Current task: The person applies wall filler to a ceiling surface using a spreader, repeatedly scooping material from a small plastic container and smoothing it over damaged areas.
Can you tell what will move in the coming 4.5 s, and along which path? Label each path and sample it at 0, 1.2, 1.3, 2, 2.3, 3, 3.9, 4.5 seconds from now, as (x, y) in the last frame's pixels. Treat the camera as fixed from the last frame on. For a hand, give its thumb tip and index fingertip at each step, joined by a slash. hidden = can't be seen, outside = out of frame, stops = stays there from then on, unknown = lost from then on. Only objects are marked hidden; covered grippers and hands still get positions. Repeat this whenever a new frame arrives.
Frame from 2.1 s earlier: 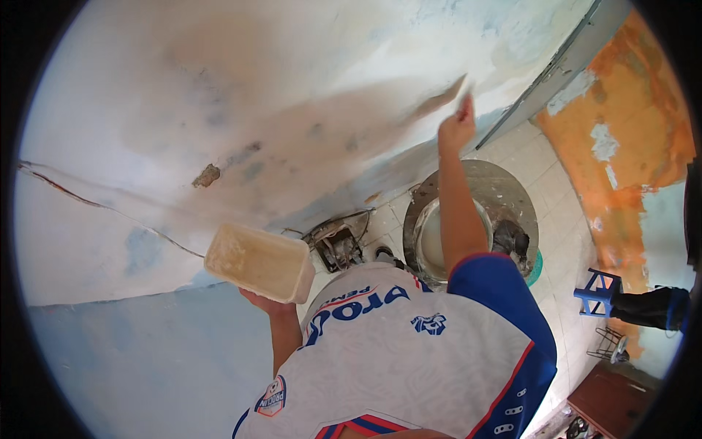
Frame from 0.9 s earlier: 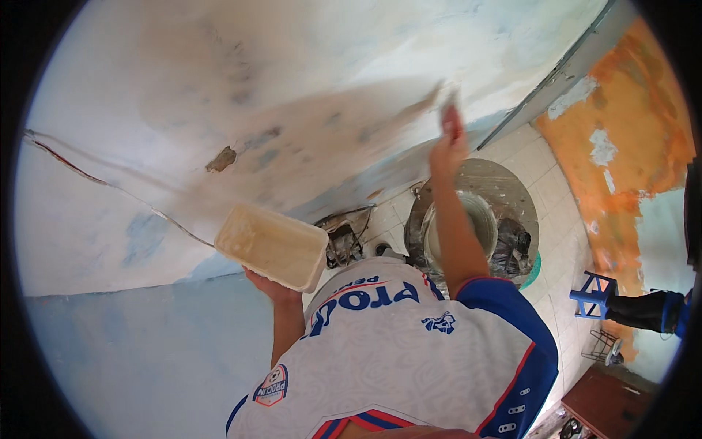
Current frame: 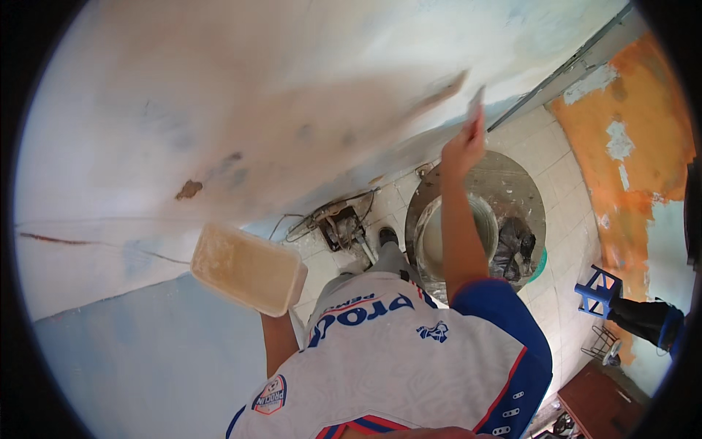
cream rectangular plastic container: (248, 270) (242, 340) (239, 344) (237, 350) (239, 347) (248, 303) (254, 275) (266, 271)
red plastic filler spreader: (475, 111) (224, 368) (221, 371) (221, 375) (225, 375) (263, 317) (476, 74) (436, 81)
left hand: (227, 282)/(240, 247) (215, 348)/(213, 320) (213, 352)/(211, 326) (207, 357)/(204, 336) (211, 355)/(209, 334) (209, 322)/(212, 290) (218, 296)/(228, 263) (229, 291)/(238, 258)
right hand: (467, 125)/(479, 107) (234, 370)/(222, 365) (228, 371)/(217, 366) (224, 375)/(215, 368) (229, 376)/(221, 368) (283, 321)/(269, 300) (455, 90)/(477, 73) (427, 99)/(444, 78)

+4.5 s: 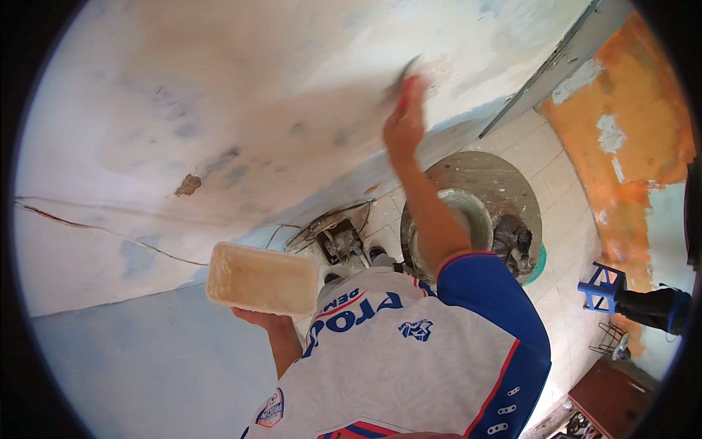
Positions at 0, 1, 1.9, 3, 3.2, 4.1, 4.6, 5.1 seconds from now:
cream rectangular plastic container: (263, 280) (267, 271) hidden (270, 274) (271, 277) (272, 282) (280, 280) (284, 280)
red plastic filler spreader: (409, 83) (450, 84) (457, 100) (413, 105) (389, 142) (403, 105) (407, 107) (396, 119)
left hand: (228, 300)/(236, 268) (232, 284)/(244, 254) unknown
right hand: (403, 101)/(416, 79) (445, 99)/(452, 85) (446, 107)/(453, 89) (411, 119)/(416, 99) (396, 149)/(397, 132) (401, 123)/(405, 103) (414, 119)/(418, 100) (399, 131)/(399, 112)

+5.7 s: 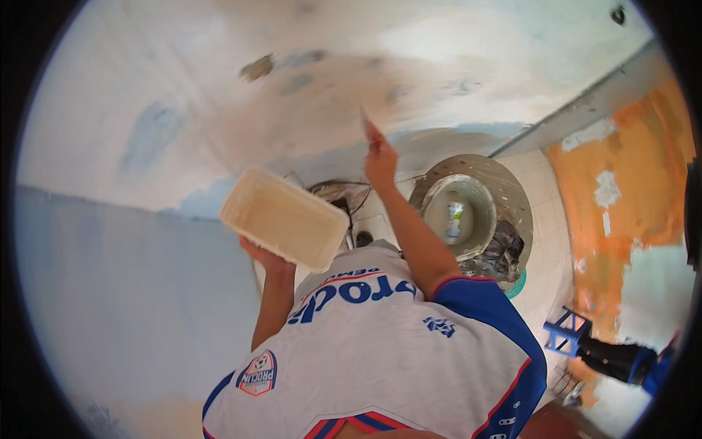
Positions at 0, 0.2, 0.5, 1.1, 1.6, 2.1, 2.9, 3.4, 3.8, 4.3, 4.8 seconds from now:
cream rectangular plastic container: (284, 218) (275, 237) (262, 258) (248, 289) (251, 281) (251, 281) (277, 214) (297, 182) (292, 180) (255, 198) (250, 209)
red plastic filler spreader: (370, 130) (385, 138) (296, 241) (223, 314) (224, 322) (238, 302) (333, 187) (361, 166) (446, 124) (453, 97) (455, 107)
left hand: (238, 229)/(259, 197) (220, 251)/(238, 211) (210, 276)/(226, 235) (205, 290)/(221, 259) (200, 290)/(212, 258) (200, 286)/(219, 254) (218, 235)/(241, 201) (242, 197)/(267, 165) (241, 193)/(264, 165) (219, 214)/(236, 182) (218, 226)/(234, 196)
right hand: (381, 135)/(387, 119) (389, 150)/(399, 135) (315, 261)/(318, 231) (236, 320)/(229, 310) (239, 324)/(227, 312) (251, 302)/(237, 283) (349, 193)/(345, 174) (382, 162)/(376, 148) (452, 133)/(451, 120) (442, 102)/(456, 92) (431, 116)/(443, 101)

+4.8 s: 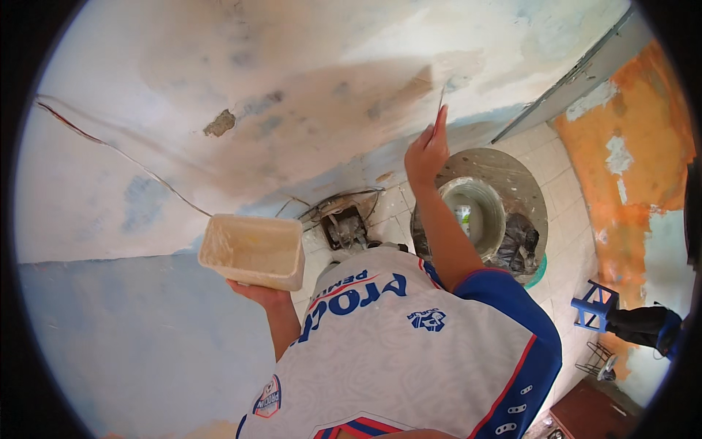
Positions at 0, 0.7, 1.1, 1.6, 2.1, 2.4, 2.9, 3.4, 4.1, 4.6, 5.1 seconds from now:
cream rectangular plastic container: (252, 251) (275, 235) (272, 237) (268, 239) (270, 240) (270, 245) (268, 248) (269, 247) (271, 246) (274, 248) (277, 247)
red plastic filler spreader: (441, 110) (367, 117) (409, 100) (412, 105) (410, 109) (431, 109) (441, 108) (433, 101) (378, 126) (385, 126) (398, 129)
left hand: (225, 274)/(235, 241) (240, 255)/(255, 224) unknown
right hand: (417, 125)/(427, 105) (367, 138)/(376, 112) (396, 120)/(402, 99) (406, 124)/(410, 105) (405, 124)/(410, 105) (419, 128)/(426, 110) (423, 123)/(430, 107) (416, 121)/(422, 104) (385, 139)/(386, 120) (390, 138)/(389, 119) (395, 135)/(400, 116)

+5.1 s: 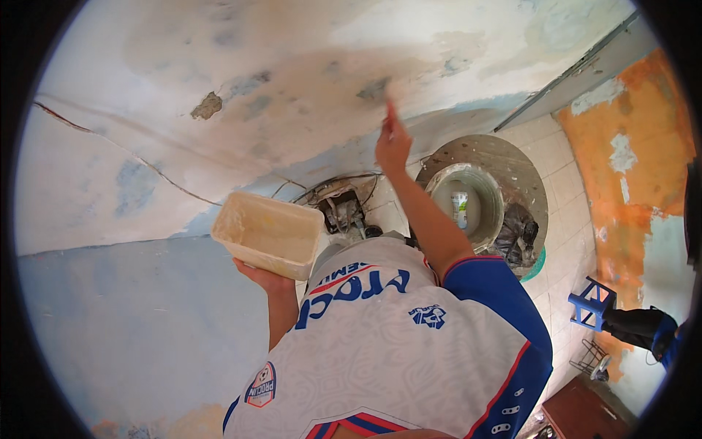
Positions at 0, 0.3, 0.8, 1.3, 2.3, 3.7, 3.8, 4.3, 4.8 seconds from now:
cream rectangular plastic container: (269, 234) (266, 243) (274, 251) (271, 253) (266, 256) hidden hidden hidden (243, 254)
red plastic filler spreader: (391, 113) (443, 94) (400, 122) (381, 135) (379, 132) (356, 147) (358, 155) (339, 146) (335, 139)
left hand: (233, 257)/(248, 226) (232, 264)/(246, 233) (239, 266)/(253, 239) unknown
right hand: (388, 119)/(392, 100) (427, 107)/(437, 91) (394, 125)/(403, 105) (373, 139)/(376, 117) (376, 141)/(377, 118) (356, 148)/(358, 129) (359, 158)/(360, 140) (350, 147)/(353, 128) (344, 153)/(347, 137)

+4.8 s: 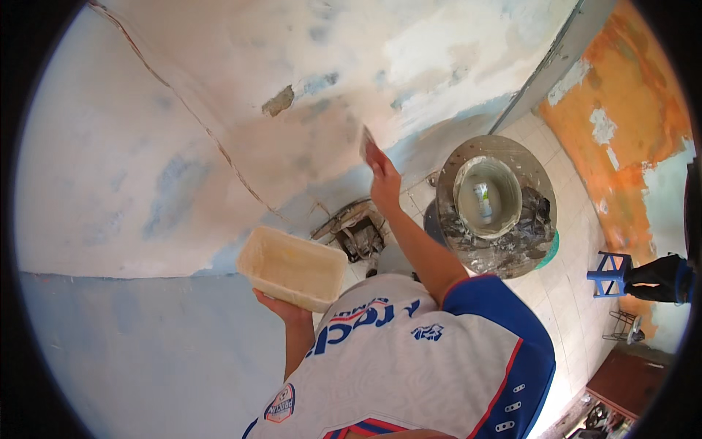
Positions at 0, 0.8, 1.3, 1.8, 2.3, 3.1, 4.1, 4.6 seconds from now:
cream rectangular plastic container: (292, 269) (287, 233) (266, 257) (274, 267) (268, 262) (278, 289) (262, 278) (263, 283)
red plastic filler spreader: (370, 149) (294, 239) (272, 264) (226, 277) (244, 281) (210, 298) (256, 310) (283, 282)
left hand: (253, 288)/(267, 258) (240, 267)/(255, 232) (233, 290)/(239, 256) (224, 292)/(234, 251) (225, 289)/(229, 254) (222, 296)/(228, 254) (223, 293)/(230, 254) (220, 312)/(220, 274)
right hand: (379, 161)/(380, 146) (309, 243)/(298, 227) (282, 259)/(272, 250) (238, 268)/(230, 264) (250, 269)/(243, 266) (219, 290)/(204, 271) (259, 292)/(241, 279) (293, 281)/(292, 259)

